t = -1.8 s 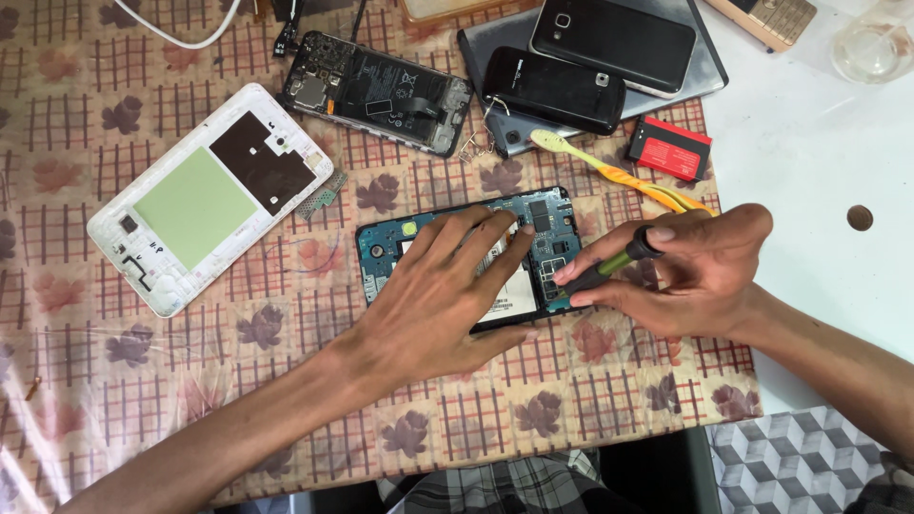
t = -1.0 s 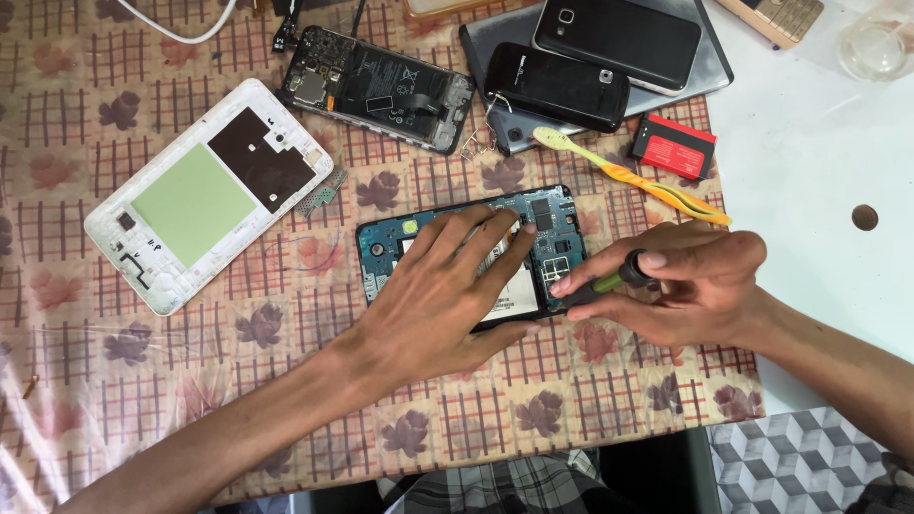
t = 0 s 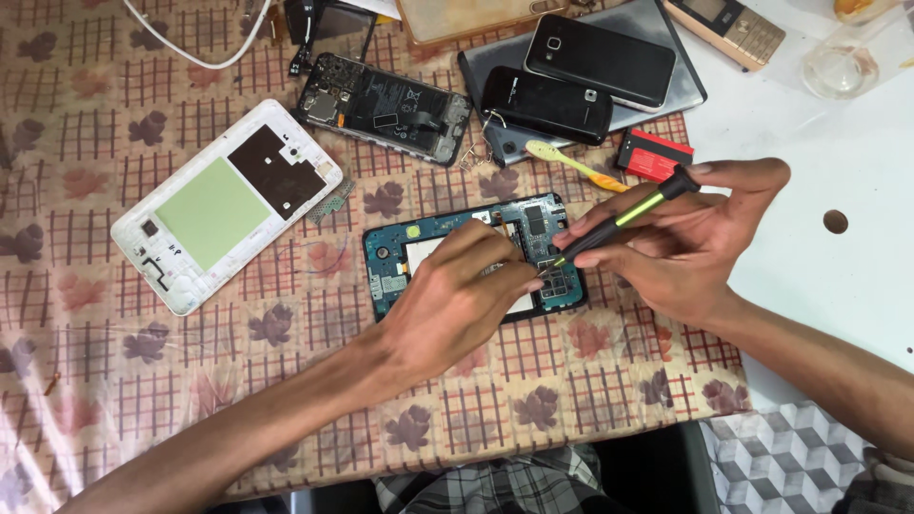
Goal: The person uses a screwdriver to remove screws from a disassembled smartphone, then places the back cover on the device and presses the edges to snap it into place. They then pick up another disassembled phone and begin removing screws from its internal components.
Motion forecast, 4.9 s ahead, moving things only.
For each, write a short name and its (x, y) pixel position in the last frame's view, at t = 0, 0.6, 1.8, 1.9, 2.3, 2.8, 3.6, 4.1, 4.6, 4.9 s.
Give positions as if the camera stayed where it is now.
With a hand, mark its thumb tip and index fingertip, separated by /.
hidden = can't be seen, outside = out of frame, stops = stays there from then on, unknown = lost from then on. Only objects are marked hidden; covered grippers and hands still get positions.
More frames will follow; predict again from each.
black and green screwdriver: (617, 223) (607, 177) (599, 191) (596, 176) (565, 165) (538, 133) stops
Samsung tablet body with battery and blue circuit board: (474, 264) (474, 264) (470, 260) (468, 257) (464, 256) (461, 255) (459, 245) stops
left hand: (520, 286)/(531, 280) (425, 187)/(435, 174) (492, 300)/(494, 222) (494, 297)/(492, 224) (491, 294)/(488, 230) (488, 305)/(484, 240) (509, 310)/(485, 232) (511, 313)/(484, 241) (514, 316)/(493, 251) (510, 316)/(492, 254)
right hand: (594, 239)/(690, 170) (590, 198)/(640, 152) (580, 220)/(645, 168) (586, 202)/(649, 141) (566, 202)/(570, 145) (527, 216)/(500, 209) (532, 204)/(510, 208) (529, 211)/(508, 213) (529, 201)/(493, 201) (524, 211)/(500, 210)

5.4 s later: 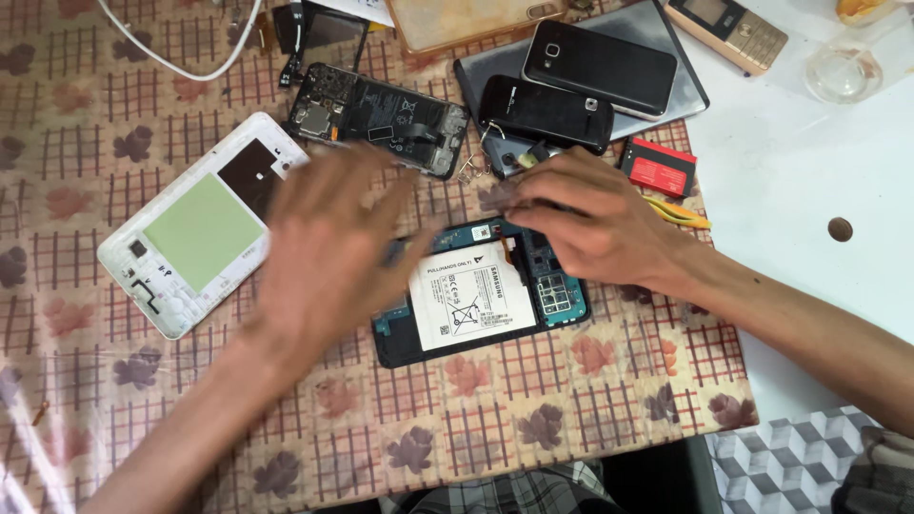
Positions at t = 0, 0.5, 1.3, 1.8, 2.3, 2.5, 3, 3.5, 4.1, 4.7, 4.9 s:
white Samsung back cover: (214, 224) (215, 224) (379, 269) (411, 219) (441, 251) (463, 276) (472, 284) (478, 288) stops
left hand: (436, 227)/(409, 179) (318, 224)/(274, 121) (409, 263)/(428, 227) (445, 328)/(475, 198) (444, 348)/(481, 201) (447, 372)/(492, 225) (468, 389)/(503, 248) (450, 376)/(499, 263) (422, 365)/(483, 269) (443, 364)/(462, 258) (439, 363)/(470, 255)
right hand: (542, 211)/(517, 218) (545, 222)/(526, 225) (538, 281)/(527, 201) (561, 254)/(560, 233) (583, 265)/(561, 144) (595, 341)/(530, 205) (584, 325)/(528, 228) (588, 327)/(540, 241) (600, 308)/(547, 244) (582, 344)/(551, 252) (571, 346)/(546, 253)

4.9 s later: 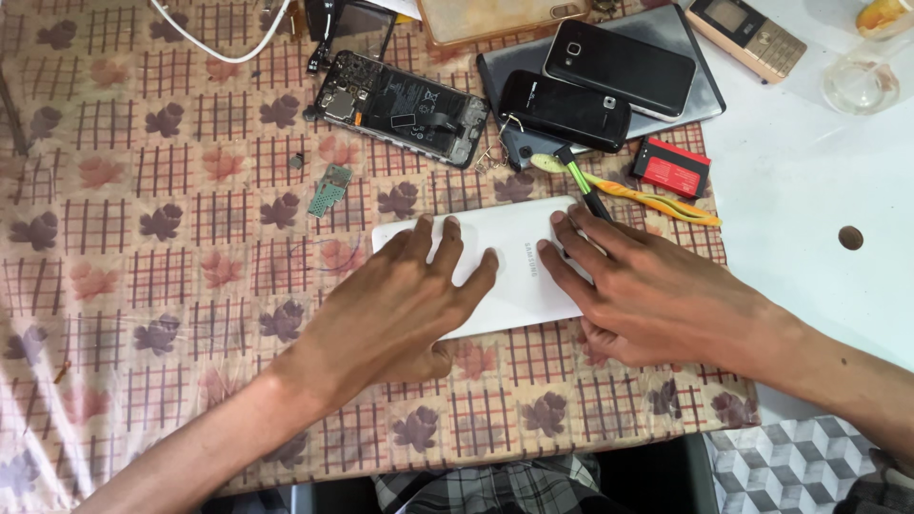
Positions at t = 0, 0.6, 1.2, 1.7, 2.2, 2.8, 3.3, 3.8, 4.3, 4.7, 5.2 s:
white Samsung back cover: (488, 273) (486, 234) (483, 207) (485, 199) (489, 200) (482, 140) (523, 285) (539, 243) (551, 268) (548, 259) (537, 280)
Samsung tablet body with battery and blue circuit board: hidden (484, 252) (483, 213) (481, 205) (489, 212) (483, 177) (530, 322) (551, 273) (567, 309) (558, 303) (542, 291)
left hand: (445, 343)/(481, 239) (374, 237)/(423, 227) (402, 209)/(415, 190) (421, 215)/(416, 191) (401, 225)/(390, 199) (390, 183)/(382, 161) (471, 320)/(470, 290) (424, 252)/(454, 239) (461, 280)/(491, 278) (469, 277)/(491, 273) (503, 295)/(514, 282)
right hand: (575, 333)/(555, 242) (571, 239)/(581, 226) (587, 215)/(606, 216) (594, 196)/(605, 198) (610, 189)/(586, 170) (577, 208)/(579, 197) (560, 281)/(554, 250) (590, 262)/(590, 224) (635, 273)/(630, 258) (611, 280)/(620, 242) (586, 336)/(586, 283)

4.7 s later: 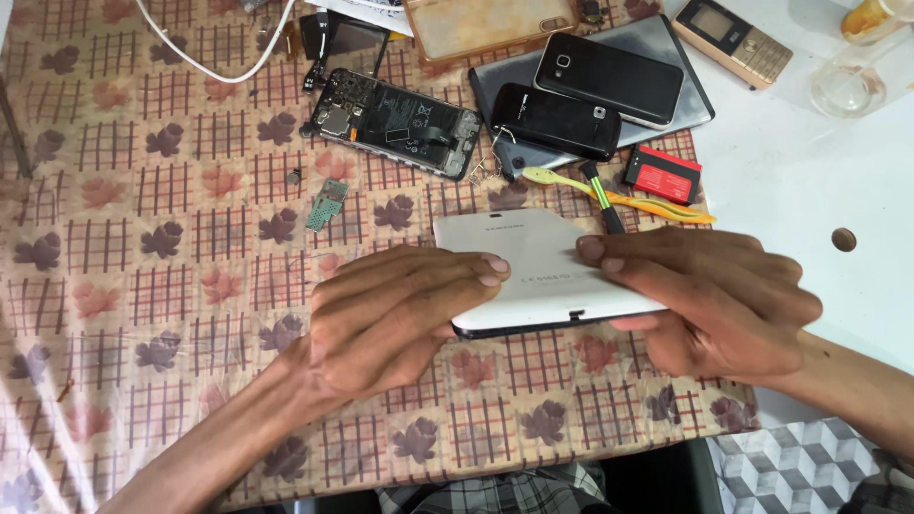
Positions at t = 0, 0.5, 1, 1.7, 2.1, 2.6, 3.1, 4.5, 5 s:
white Samsung back cover: (540, 271) (530, 291) (473, 262) (478, 200) (476, 198) (473, 197) (472, 187) (475, 197) (466, 204)
Samsung tablet body with battery and blue circuit board: (543, 320) (530, 300) (473, 270) (478, 210) (476, 208) (473, 204) (472, 192) (475, 208) (466, 212)
left hand: (463, 290)/(484, 286) (498, 307)/(509, 294) (506, 304)/(501, 286) (404, 199)/(432, 194) (400, 195)/(425, 190) (408, 212)/(406, 183) (377, 195)/(397, 183) (359, 208)/(389, 186) (379, 216)/(386, 198)
right hand: (603, 291)/(610, 253) (580, 347)/(578, 294) (569, 307)/(548, 286) (557, 220)/(553, 188) (583, 204)/(568, 183) (573, 198)/(564, 179) (586, 179)/(566, 158) (589, 202)/(566, 179) (568, 231)/(586, 201)

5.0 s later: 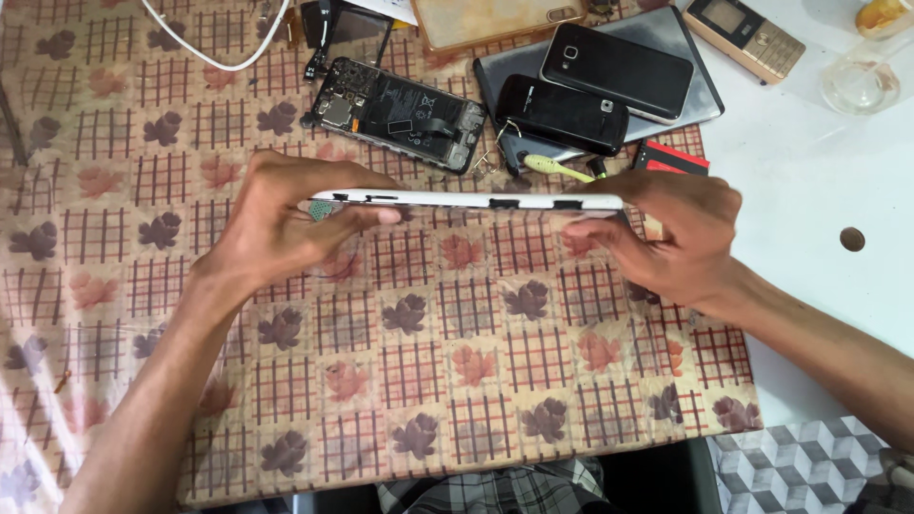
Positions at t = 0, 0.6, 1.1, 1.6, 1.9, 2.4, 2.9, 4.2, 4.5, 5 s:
white Samsung back cover: (468, 198) (477, 226) (492, 255) (472, 279) (470, 275) (483, 267) (510, 294) (460, 172) (483, 226) (487, 221)
Samsung tablet body with battery and blue circuit board: (468, 207) (477, 237) (491, 261) (472, 283) (469, 279) (482, 272) (509, 300) (454, 209) (483, 235) (487, 228)
left hand: (380, 210)/(387, 192) (380, 220)/(399, 194) (401, 237)/(458, 228) (517, 339)/(541, 325) (507, 337)/(534, 327) (497, 351)/(512, 319) (507, 370)/(517, 343) (328, 209)/(332, 172) (427, 252)/(432, 219) (413, 229)/(434, 223)
right hand: (573, 227)/(592, 197) (592, 235)/(577, 210) (604, 249)/(582, 231) (565, 306)/(565, 262) (560, 305)/(567, 271) (549, 269)/(544, 239) (541, 275)/(530, 238) (571, 212)/(563, 201) (599, 201)/(588, 188) (593, 204)/(577, 191)

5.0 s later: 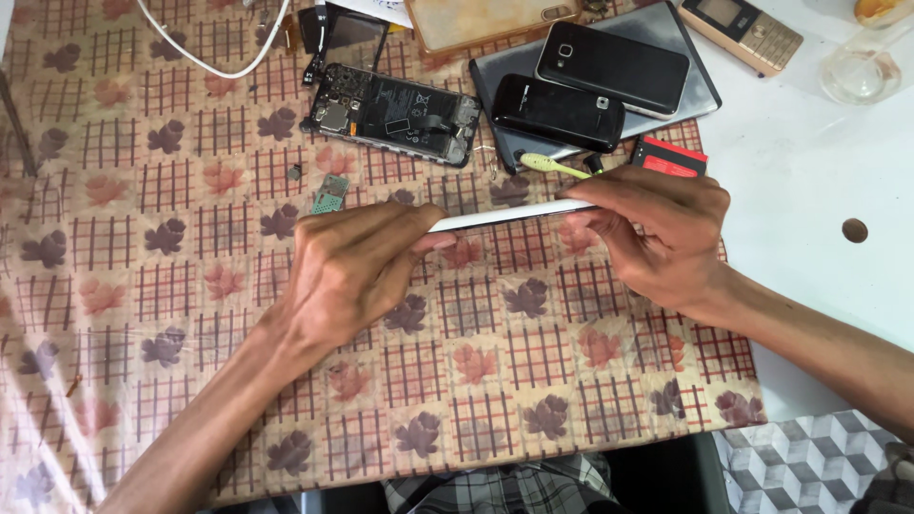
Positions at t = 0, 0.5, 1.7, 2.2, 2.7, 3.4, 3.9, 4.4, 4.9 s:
white Samsung back cover: (486, 217) (474, 220) (481, 189) (459, 172) (467, 220) (489, 281) (490, 283) (482, 271) (327, 138)
Samsung tablet body with battery and blue circuit board: (486, 224) (474, 227) (478, 210) (459, 200) (467, 225) (489, 281) (490, 283) (482, 271) (327, 138)
left hand: (412, 226)/(433, 220) (430, 231)/(441, 213) (401, 201)/(414, 193) (415, 214)/(405, 175) (397, 242)/(412, 235) (452, 365)/(486, 261) (482, 360)/(496, 241) (475, 366)/(482, 222) (344, 229)/(269, 64)
right hand: (591, 198)/(574, 185) (530, 231)/(537, 205) (553, 197)/(539, 194) (537, 204)/(540, 191) (546, 213)/(539, 203) (565, 220)/(521, 197) (566, 212)/(518, 193) (564, 201)/(520, 167) (565, 211)/(528, 150)

